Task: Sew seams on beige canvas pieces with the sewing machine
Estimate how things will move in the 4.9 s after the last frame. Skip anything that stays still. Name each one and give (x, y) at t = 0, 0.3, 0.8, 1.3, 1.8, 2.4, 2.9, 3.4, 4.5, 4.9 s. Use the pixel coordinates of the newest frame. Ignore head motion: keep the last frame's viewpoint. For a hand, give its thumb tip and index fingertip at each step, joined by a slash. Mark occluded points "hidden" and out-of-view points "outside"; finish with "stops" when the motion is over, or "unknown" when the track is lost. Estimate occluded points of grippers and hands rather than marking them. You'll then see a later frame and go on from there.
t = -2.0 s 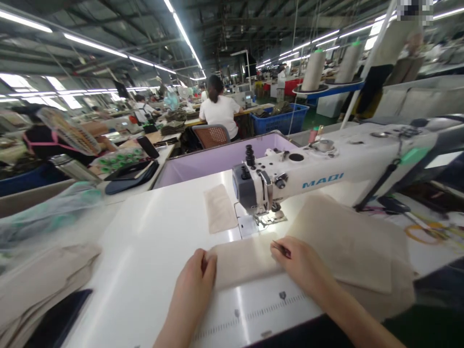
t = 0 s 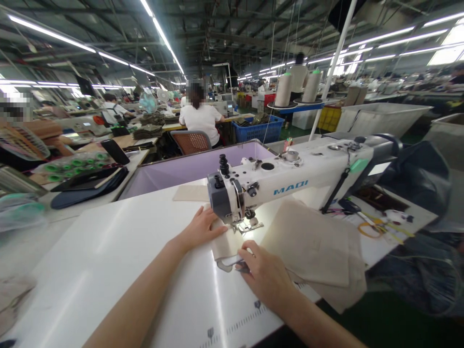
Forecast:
folded beige canvas strip: (223, 241) (222, 240) (225, 240) (218, 228) (212, 216) (209, 211) (209, 212) (195, 262) (198, 262) (197, 255)
small thread snips: (241, 266) (242, 265) (243, 265) (247, 261) (247, 254) (249, 254) (249, 253) (246, 262) (249, 267) (246, 257)
left hand: (225, 226)/(226, 217) (226, 227)/(227, 217) (226, 233)/(228, 234) (235, 265)/(244, 253) (229, 250)/(237, 239) (228, 244)/(235, 233) (228, 244)/(233, 230) (232, 255)/(239, 255) (236, 267)/(245, 253) (236, 262)/(244, 250)
right hand: (244, 266)/(240, 260) (244, 266)/(241, 261) (246, 265)/(241, 263) (252, 258)/(245, 256) (252, 252)/(246, 252) (255, 255)/(248, 254) (254, 255)/(247, 253) (242, 262)/(236, 253) (249, 264)/(243, 261) (248, 256)/(243, 252)

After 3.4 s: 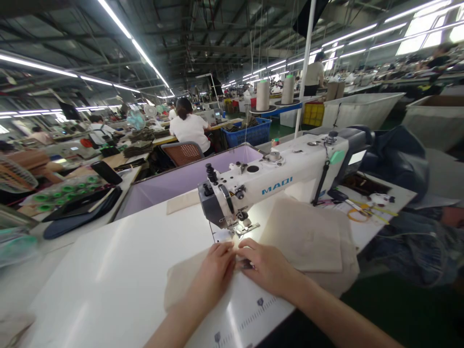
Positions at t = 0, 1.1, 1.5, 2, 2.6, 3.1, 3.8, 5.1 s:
folded beige canvas strip: (196, 272) (199, 270) (198, 263) (193, 249) (195, 246) (194, 252) (183, 268) (183, 268)
small thread snips: (246, 264) (250, 268) (246, 259) (245, 253) (245, 255) (250, 253) (250, 254) hidden
thin sewing thread: hidden hidden hidden hidden hidden hidden (212, 236) (234, 259)
left hand: (232, 259)/(239, 258) (237, 271)/(245, 255) (237, 265)/(243, 253) (229, 246)/(235, 240) (229, 249)/(235, 239) (228, 252)/(226, 234) (208, 245)/(217, 237) (237, 267)/(234, 279)
right hand: (242, 265)/(236, 256) (249, 266)/(243, 263) (248, 258)/(242, 255) (247, 253)/(243, 252) (249, 256)/(245, 255) (254, 255)/(246, 254) (253, 254)/(244, 255) (239, 249)/(235, 251)

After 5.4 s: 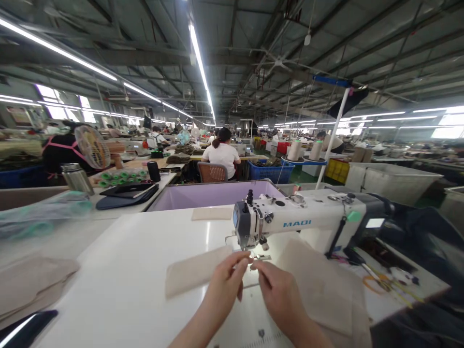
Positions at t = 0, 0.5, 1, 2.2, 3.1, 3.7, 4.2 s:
small thread snips: hidden (256, 339) (260, 347) hidden (267, 270) outside (376, 336)
thin sewing thread: (251, 258) (252, 244) (254, 245) (248, 250) (255, 273) outside outside
left hand: (252, 261)/(252, 264) (255, 240)/(254, 257) (253, 244)/(253, 241) (250, 249)/(246, 256) (250, 291)/(259, 285) (286, 346)/outside outside
right hand: (261, 278)/(249, 275) (251, 336)/(249, 335) (262, 345)/(246, 336) (249, 251)/(250, 251) (256, 270)/(253, 274) outside (355, 341)/outside

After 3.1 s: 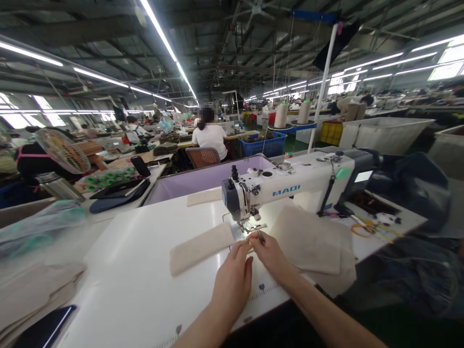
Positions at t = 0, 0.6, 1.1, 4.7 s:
small thread snips: (261, 238) (317, 301) (353, 275) hidden
thin sewing thread: (249, 243) (289, 307) (316, 303) (239, 224)
left hand: (246, 258)/(254, 252) (276, 297)/(283, 311) (303, 314)/(307, 334) (236, 226)/(238, 230)
right hand: (250, 239)/(249, 244) (301, 315)/(298, 325) (333, 283)/(320, 291) unknown

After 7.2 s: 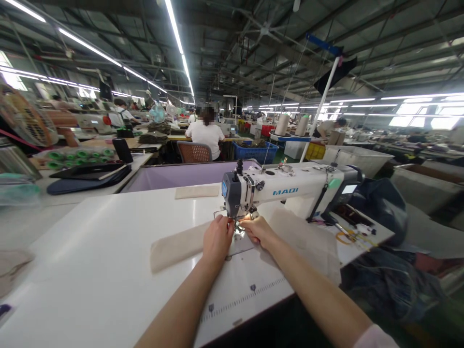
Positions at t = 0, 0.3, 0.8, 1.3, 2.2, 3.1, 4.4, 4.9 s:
small thread snips: (254, 236) (253, 237) (251, 236) hidden hidden (256, 225) (281, 281) (283, 275)
thin sewing thread: (237, 223) (236, 223) (236, 222) (235, 223) (237, 222) (240, 229) (269, 286) (271, 283)
left hand: (230, 222)/(232, 227) (230, 223)/(232, 226) (230, 222)/(231, 225) (230, 222)/(232, 225) (231, 223)/(233, 226) (234, 227)/(239, 228) (268, 291)/(261, 315) (277, 283)/(273, 308)

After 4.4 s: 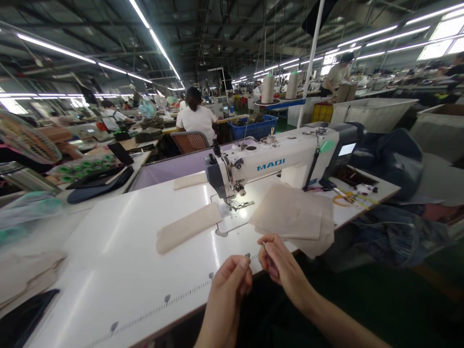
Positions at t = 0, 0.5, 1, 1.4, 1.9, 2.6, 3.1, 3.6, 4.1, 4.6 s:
small thread snips: (265, 249) (269, 244) (272, 239) hidden hidden (279, 217) stops
thin sewing thread: (254, 255) (253, 253) (257, 241) (231, 208) (229, 205) (233, 207) stops
left hand: (250, 260)/(248, 278) (256, 252)/(256, 272) (246, 250)/(248, 258) (218, 210)/(222, 214) (221, 207)/(225, 212) (224, 208)/(228, 212) stops
right hand: (265, 241)/(258, 247) (255, 249)/(253, 253) (264, 220)/(261, 224) (255, 209)/(256, 210) (238, 201)/(235, 207) (239, 205)/(239, 211) stops

